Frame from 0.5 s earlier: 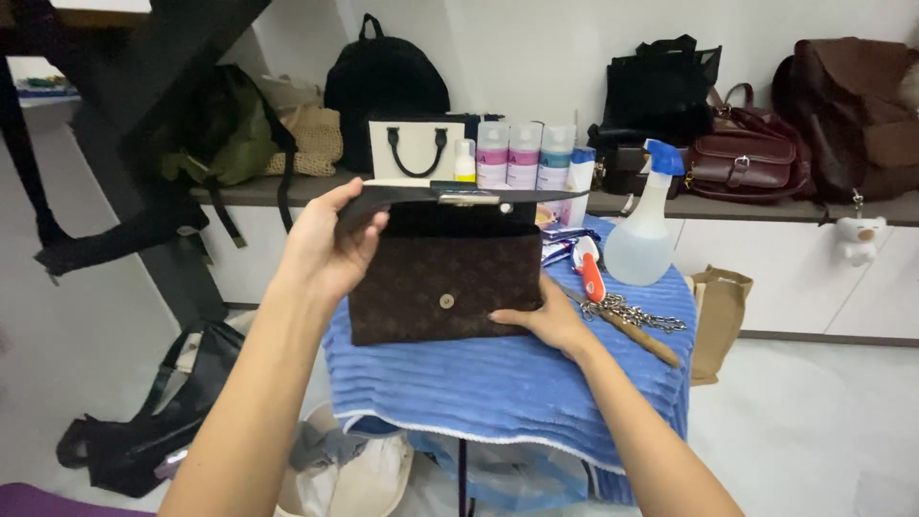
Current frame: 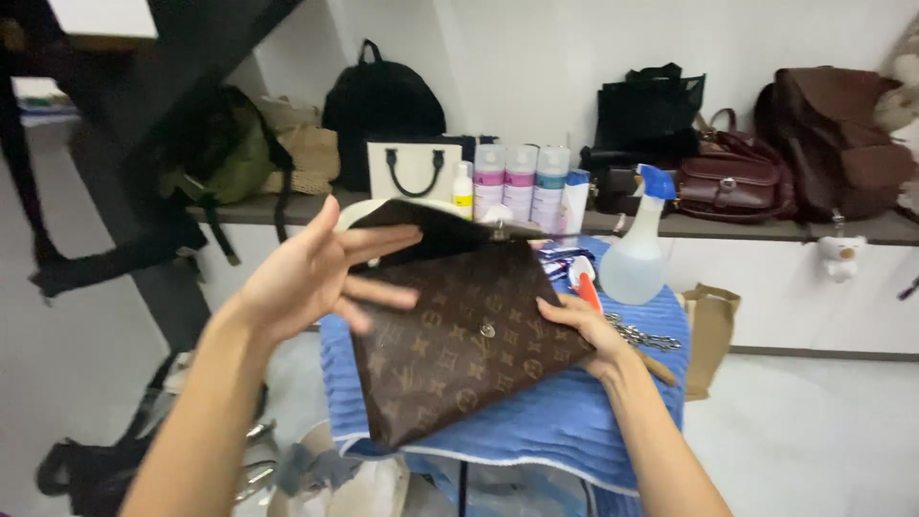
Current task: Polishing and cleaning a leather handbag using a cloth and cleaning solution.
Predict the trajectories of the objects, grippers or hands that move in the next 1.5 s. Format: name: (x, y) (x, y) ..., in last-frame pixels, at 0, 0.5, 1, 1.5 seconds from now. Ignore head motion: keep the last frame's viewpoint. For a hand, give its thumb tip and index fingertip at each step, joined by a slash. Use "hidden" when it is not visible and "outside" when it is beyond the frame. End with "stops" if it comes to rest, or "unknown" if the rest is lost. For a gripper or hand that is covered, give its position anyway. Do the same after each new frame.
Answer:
brown monogram leather handbag: (459, 333) (478, 401) stops
left hand: (337, 191)/(417, 235) (456, 350)/(461, 346) (419, 339)/(370, 327) (417, 324)/(382, 324)
right hand: (532, 303)/(528, 305) (538, 325)/(534, 323) (592, 350)/(569, 342) (577, 334)/(596, 341)

